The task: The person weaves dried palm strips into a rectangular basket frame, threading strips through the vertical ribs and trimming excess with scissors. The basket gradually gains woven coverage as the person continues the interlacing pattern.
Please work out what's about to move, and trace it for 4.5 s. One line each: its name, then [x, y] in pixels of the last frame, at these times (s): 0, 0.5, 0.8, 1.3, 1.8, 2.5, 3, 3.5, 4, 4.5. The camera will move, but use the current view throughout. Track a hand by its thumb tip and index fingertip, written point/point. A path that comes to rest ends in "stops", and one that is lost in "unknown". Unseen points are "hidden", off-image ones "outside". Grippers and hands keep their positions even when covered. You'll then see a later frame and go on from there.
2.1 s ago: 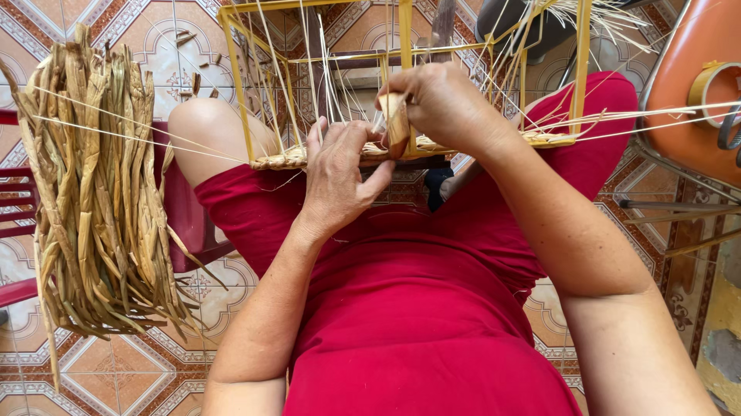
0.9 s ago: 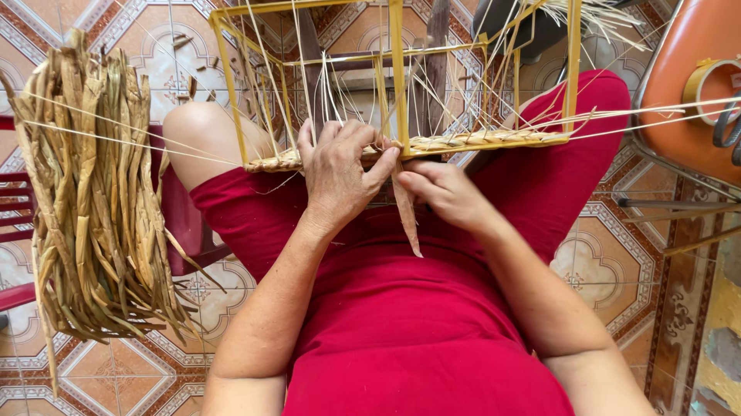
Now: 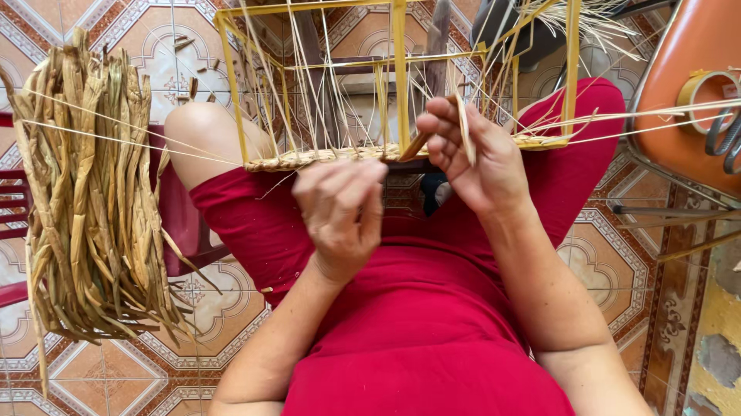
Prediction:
short flat brown palm strip: [446, 121] [447, 70] [448, 92] [427, 115] [419, 118] [418, 130] [409, 198] [443, 212] [431, 221] [407, 113]
left hand: [384, 180]/[381, 162] [415, 150]/[410, 146] [406, 160]/[402, 140] [408, 155]/[404, 150] [404, 154]/[403, 126] [394, 152]/[396, 142] [398, 154]/[393, 144] [403, 175]/[405, 150] [410, 172]/[419, 151] [409, 149]/[412, 139]
right hand: [474, 107]/[443, 101] [439, 117]/[419, 99] [409, 129]/[398, 114] [429, 101]/[422, 98] [425, 103]/[415, 94] [446, 155]/[441, 153] [415, 242]/[415, 246] [434, 196]/[430, 213] [426, 195]/[418, 221] [420, 160]/[421, 148]

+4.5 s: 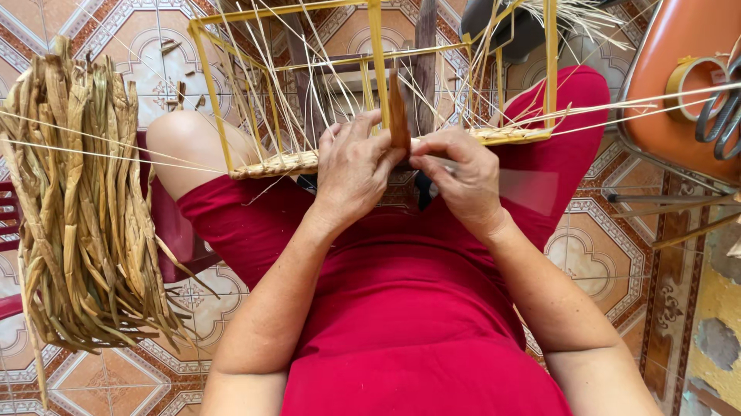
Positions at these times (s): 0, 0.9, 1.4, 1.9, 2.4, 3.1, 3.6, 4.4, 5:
short flat brown palm strip: [397, 113] [417, 125] [413, 129] [412, 137] [444, 185] [433, 175] [417, 173] [426, 132] [426, 94]
left hand: [400, 150]/[403, 139] [416, 162]/[407, 128] [409, 167]/[402, 134] [398, 154]/[395, 152] [403, 151]/[394, 148] [412, 166]/[417, 160] [411, 157]/[416, 149] [419, 134]/[409, 131] [426, 123]/[418, 125]
right hand: [410, 160]/[411, 149] [423, 111]/[416, 96] [419, 117]/[415, 110] [455, 148]/[456, 144] [467, 205]/[464, 220] [432, 183]/[427, 200] [442, 171]/[425, 184] [442, 166]/[442, 157] [436, 110]/[412, 99]

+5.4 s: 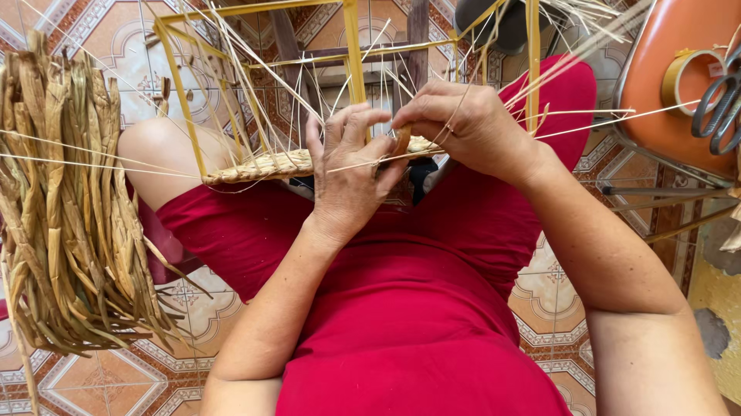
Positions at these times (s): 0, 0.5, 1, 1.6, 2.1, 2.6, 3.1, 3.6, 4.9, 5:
short flat brown palm strip: [402, 136] [401, 138] [407, 159] [428, 181] [408, 181] [401, 115] [400, 100] [405, 141] [411, 149] [416, 149]
left hand: [403, 161]/[396, 143] [398, 162]/[386, 141] [403, 155]/[398, 153] [407, 157]/[404, 146] [404, 165]/[411, 154] [402, 150]/[401, 141] [400, 143]/[402, 148] [409, 165]/[403, 135] [403, 173]/[400, 148] [402, 158]/[404, 152]
right hand: [407, 131]/[402, 120] [410, 127]/[407, 112] [462, 143]/[457, 140] [441, 193]/[439, 215] [420, 197]/[406, 215] [471, 122]/[488, 74] [418, 132]/[393, 121] [413, 137]/[409, 125] [423, 148]/[420, 139] [446, 138]/[432, 125]

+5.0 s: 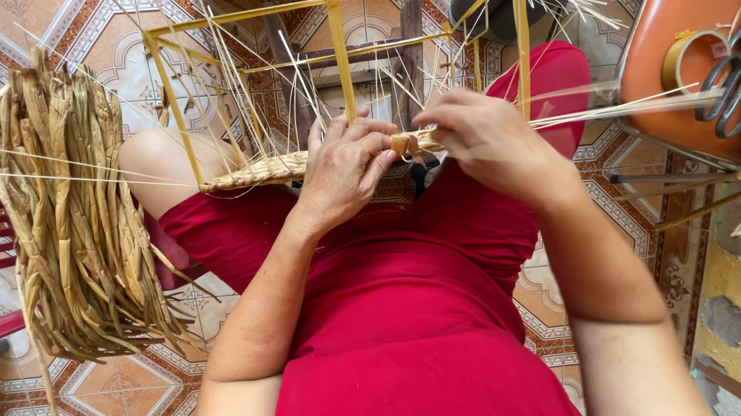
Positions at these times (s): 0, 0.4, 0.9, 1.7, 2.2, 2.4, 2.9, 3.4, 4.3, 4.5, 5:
short flat brown palm strip: [405, 146] [401, 143] [427, 170] [410, 146] [405, 136] [403, 136] [406, 142] [404, 147] [412, 157] [415, 158] [415, 166]
left hand: [392, 155]/[394, 149] [389, 144]/[386, 146] [402, 154]/[407, 152] [406, 154]/[395, 149] [404, 144]/[399, 137] [403, 141]/[392, 138] [406, 161]/[399, 142] [405, 156]/[388, 138] [409, 147]/[401, 143] [405, 150]/[403, 145] [413, 161]/[403, 152]
right hand: [434, 133]/[419, 120] [419, 158]/[408, 171] [444, 183]/[443, 200] [459, 151]/[433, 130] [423, 125]/[394, 119] [410, 123]/[395, 115] [412, 134]/[407, 123] [415, 145]/[416, 138] [420, 159]/[408, 170] [424, 165]/[416, 185] [423, 177]/[416, 199]

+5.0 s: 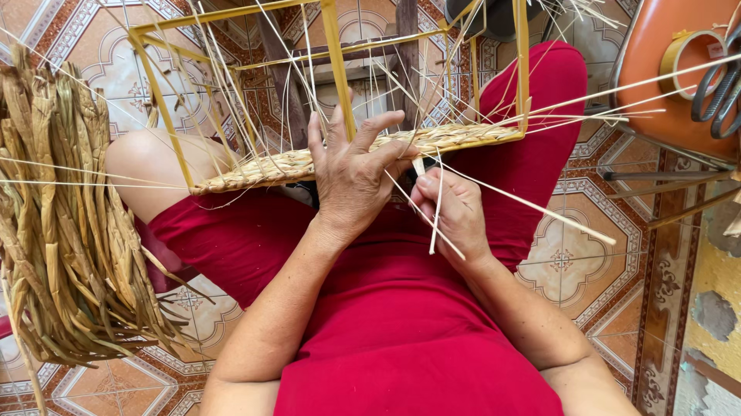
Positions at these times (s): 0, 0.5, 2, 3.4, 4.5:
short flat brown palm strip: [419, 166] [420, 162] [418, 143] hidden hidden
left hand: [418, 161]/[408, 152] [402, 189]/[405, 173] [423, 152]/[412, 137] [420, 142]/[415, 142] [421, 154]/[420, 149]
right hand: [427, 178]/[420, 200] [434, 166]/[424, 189] [427, 137]/[427, 129] [443, 154]/[434, 156] [432, 155]/[423, 161]

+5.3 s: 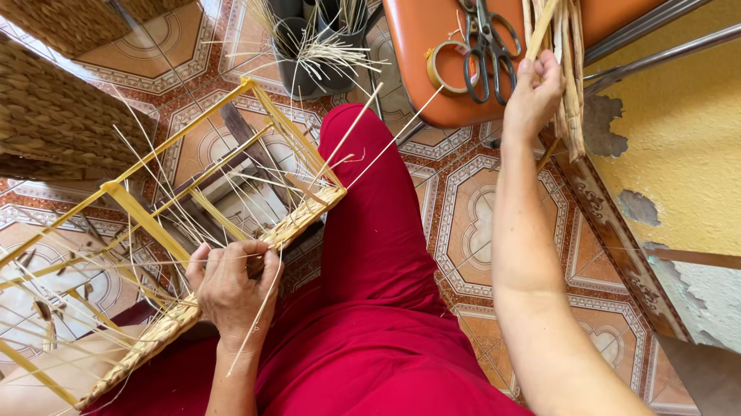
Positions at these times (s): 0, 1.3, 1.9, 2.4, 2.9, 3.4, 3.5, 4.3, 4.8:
yellow rectangular basket frame with woven base: [174, 237] [172, 233] [170, 232] [170, 229] [165, 223] [162, 223] [165, 223] [167, 226] [165, 232]
long pale cream palm strip: [541, 29] [418, 171] [452, 87] [456, 86] [456, 86] [456, 86] [456, 86] [456, 86] [449, 83]
long tan palm strip: hidden hidden hidden hidden hidden [553, 47] [546, 40] [507, 32] [519, 44]
right hand: [528, 54]/[539, 50] [423, 155]/[418, 146] [477, 66]/[464, 46] [557, 75]/[563, 52] [519, 67]/[528, 58] [548, 70]/[553, 64] [541, 63]/[549, 52] [529, 63]/[524, 65] [452, 110]/[457, 97]

